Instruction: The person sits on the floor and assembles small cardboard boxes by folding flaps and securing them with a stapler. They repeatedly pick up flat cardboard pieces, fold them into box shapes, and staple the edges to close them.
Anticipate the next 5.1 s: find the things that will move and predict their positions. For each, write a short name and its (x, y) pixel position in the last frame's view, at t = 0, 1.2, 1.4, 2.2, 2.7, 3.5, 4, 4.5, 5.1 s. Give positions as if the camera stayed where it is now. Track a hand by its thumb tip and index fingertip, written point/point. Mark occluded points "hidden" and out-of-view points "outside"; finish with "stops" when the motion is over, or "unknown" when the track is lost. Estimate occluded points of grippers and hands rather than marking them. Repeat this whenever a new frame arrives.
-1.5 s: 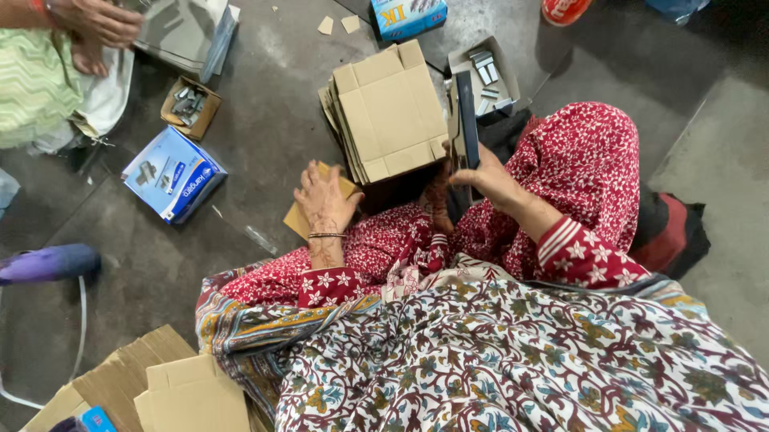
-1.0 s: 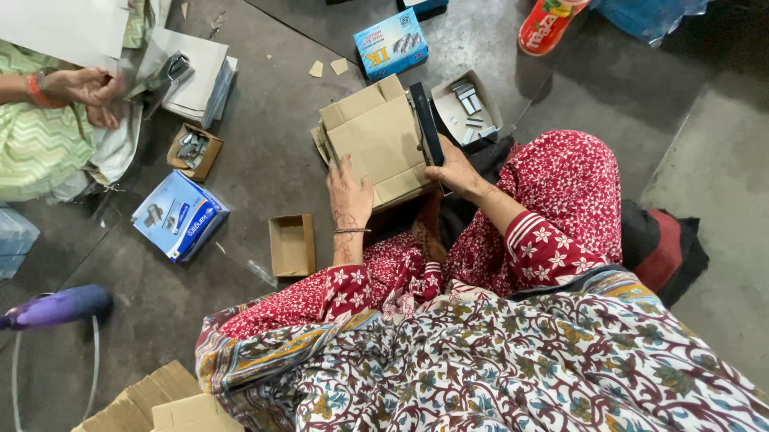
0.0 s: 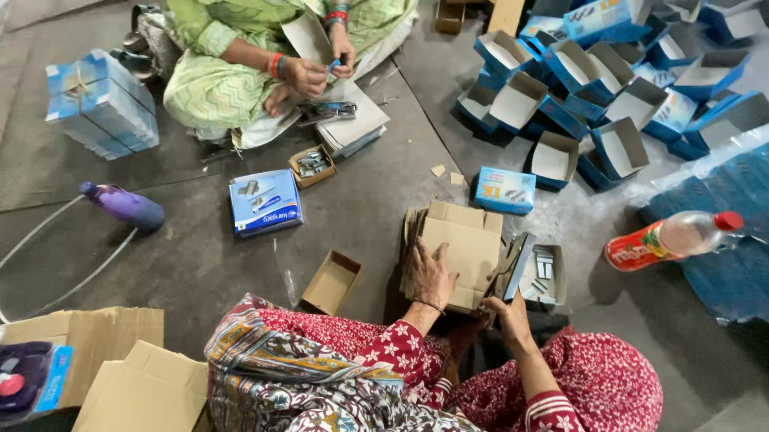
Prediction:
metal plier stapler: (512, 269) (523, 271) (548, 274) (468, 260) (450, 251) (450, 251) (450, 251) (459, 249) (450, 344)
foldable brown cardboard box blank: (459, 252) (467, 250) (467, 255) (416, 265) (435, 320) (414, 337) (406, 341) (379, 299) (383, 301)
left hand: (463, 270)/(448, 231) (457, 247)/(464, 250) (444, 252)/(456, 252) (380, 261)/(388, 263) (392, 279)/(397, 259) (389, 281)/(403, 266) (382, 295)/(419, 274) (340, 268)/(377, 248) (362, 305)/(386, 268)
right hand: (484, 292)/(490, 274) (498, 289)/(497, 269) (519, 283)/(517, 260) (459, 261)/(468, 227) (472, 288)/(479, 257) (410, 297)/(423, 277) (410, 293)/(419, 275) (463, 276)/(483, 245) (467, 399)/(429, 368)

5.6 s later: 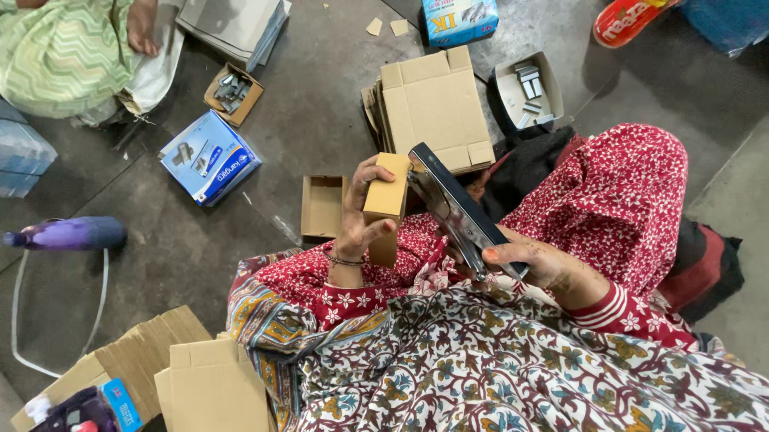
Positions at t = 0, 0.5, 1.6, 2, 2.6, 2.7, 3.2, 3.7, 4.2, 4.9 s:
metal plier stapler: (460, 210) (459, 214) (453, 247) (445, 193) (438, 113) stops
foldable brown cardboard box blank: (387, 204) (392, 205) (398, 218) (363, 183) (406, 164) (425, 177) (439, 226) (431, 213) (426, 226) (405, 211)
left hand: (392, 225)/(390, 177) (410, 235)/(402, 184) (418, 243)/(414, 195) (382, 218)/(350, 153) (371, 227)/(319, 151) (376, 218)/(357, 150) (411, 215)/(425, 186) (403, 200)/(404, 165) (418, 202)/(411, 163) (355, 182)/(393, 158)
right hand: (486, 270)/(461, 241) (488, 260)/(458, 246) (469, 297)/(473, 292) (457, 229)/(442, 200) (458, 140)/(444, 138) (466, 147)/(456, 134) (449, 185)/(429, 183) (434, 196)/(435, 161) (428, 196)/(432, 184) (438, 123)/(441, 100)

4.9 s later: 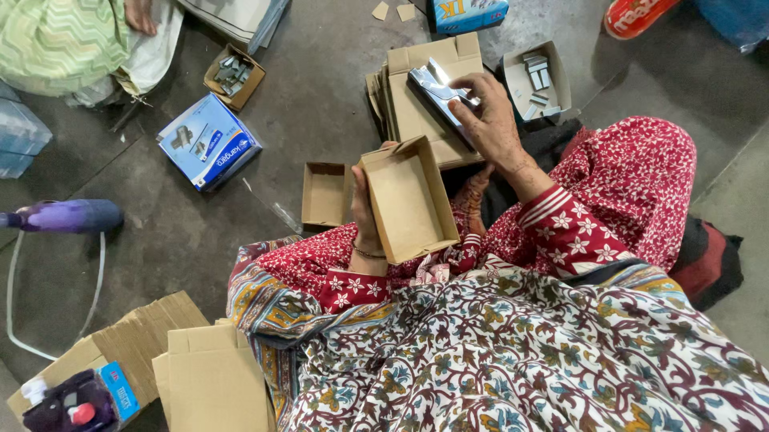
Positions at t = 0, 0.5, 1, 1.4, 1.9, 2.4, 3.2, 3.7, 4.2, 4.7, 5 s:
metal plier stapler: (446, 98) (459, 108) (490, 183) (435, 111) (439, 111) (439, 111) (439, 111) (439, 111) (439, 111) (439, 111) (439, 119)
foldable brown cardboard box blank: (408, 200) (393, 202) (394, 202) (383, 189) (400, 196) (408, 211) (411, 211) (436, 205) (448, 205) (430, 198) (396, 189)
left hand: (358, 169)/(397, 145) (353, 200)/(381, 159) (353, 209)/(376, 158) (325, 179)/(350, 154) (353, 204)/(379, 132) (354, 198)/(384, 133) (362, 197)/(397, 140) (399, 190)/(438, 148) (426, 183)/(453, 156) (387, 172)/(425, 135) (344, 173)/(378, 129)
right hand: (444, 111)/(448, 88) (461, 116)/(455, 123) (487, 226)/(487, 177) (442, 142)/(455, 90) (416, 153)/(405, 134) (427, 173)/(415, 155) (428, 167)/(432, 154) (457, 154)/(453, 146) (472, 162)/(470, 154) (443, 152)/(443, 141) (434, 115)/(431, 101)

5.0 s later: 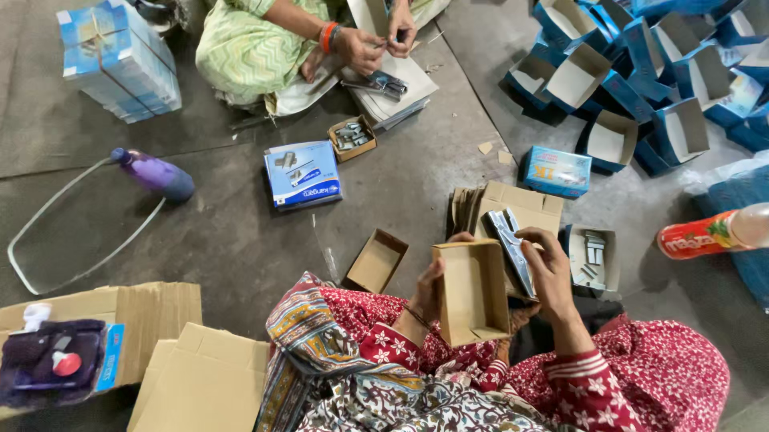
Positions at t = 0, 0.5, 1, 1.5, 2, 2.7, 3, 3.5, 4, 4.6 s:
metal plier stapler: (512, 250) (508, 241) (543, 316) (514, 330) (501, 314) (498, 349) (497, 349) (496, 347) (488, 342) (583, 241)
foldable brown cardboard box blank: (473, 292) (453, 275) (434, 258) (444, 269) (445, 271) (449, 287) (451, 287) (447, 290) (448, 290) (398, 266)
left hand: (439, 259)/(475, 237) (422, 248)/(452, 221) (431, 262)/(449, 213) (454, 297)/(469, 248) (458, 306)/(472, 258) (477, 302)/(490, 266) (475, 308)/(488, 274) (470, 313)/(486, 277) (472, 310)/(485, 277) (483, 251)/(477, 216)
right hand: (516, 246)/(516, 233) (500, 263)/(526, 239) (573, 337)/(510, 302) (524, 382)/(484, 353) (501, 358)/(479, 336) (510, 404)/(468, 357) (504, 409)/(470, 358) (499, 405)/(478, 362) (472, 383)/(468, 367) (545, 256)/(540, 236)

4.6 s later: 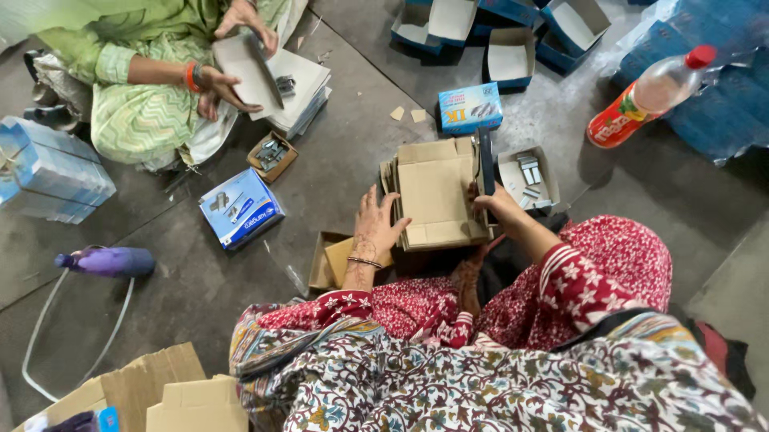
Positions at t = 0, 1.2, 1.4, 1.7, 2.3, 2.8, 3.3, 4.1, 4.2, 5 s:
metal plier stapler: (484, 174) (497, 170) (485, 172) (443, 200) (426, 198) (426, 198) (426, 198) (433, 195) (430, 200) (409, 280)
foldable brown cardboard box blank: (441, 193) (428, 192) (386, 184) (394, 236) (419, 266) (416, 283) (410, 290) (355, 267) (350, 264) (363, 266)
left hand: (415, 216)/(398, 186) (409, 188)/(398, 161) (356, 185)/(356, 173) (357, 234)/(355, 216) (374, 246)/(372, 223) (367, 235)/(386, 232) (364, 247)/(369, 223) (317, 259)/(340, 221) (320, 267)/(337, 224) (375, 296)/(373, 249)
right hand: (466, 199)/(459, 182) (478, 194)/(465, 172) (462, 197)/(467, 164) (439, 210)/(443, 167) (449, 226)/(448, 201) (431, 247)/(413, 222) (395, 237)/(401, 230) (449, 218)/(458, 183) (437, 217)/(453, 196) (454, 317)/(429, 297)

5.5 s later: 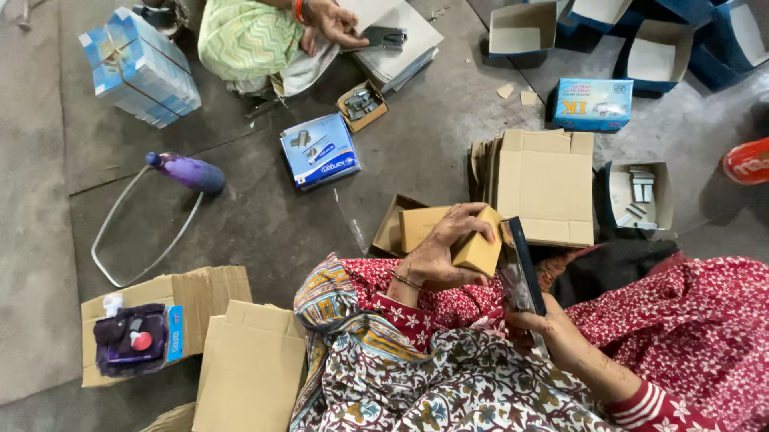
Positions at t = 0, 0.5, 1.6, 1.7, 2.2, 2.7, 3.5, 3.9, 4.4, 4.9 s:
metal plier stapler: (520, 278) (528, 316) (575, 183) (575, 183) (575, 183) (575, 183) (575, 183) (575, 183) (554, 187) (595, 295)
foldable brown cardboard box blank: (469, 246) (470, 259) (505, 202) (511, 213) (517, 278) (500, 254) (498, 282) (490, 267) (463, 245) (467, 254)
left hand: (488, 288)/(489, 237) (482, 286)/(491, 243) (466, 251)/(427, 171) (473, 264)/(439, 171) (488, 257)/(507, 232) (465, 245)/(487, 212) (483, 230)/(505, 223) (451, 217)/(492, 217) (419, 208)/(456, 195) (440, 265)/(470, 227)
right hand: (513, 317)/(509, 316) (542, 373)/(514, 327) (561, 180)/(542, 173) (559, 194)/(548, 184) (527, 249)/(508, 240) (523, 249)/(528, 213) (513, 242)/(520, 235) (519, 209)/(518, 195) (529, 208)/(550, 194) (587, 365)/(521, 329)

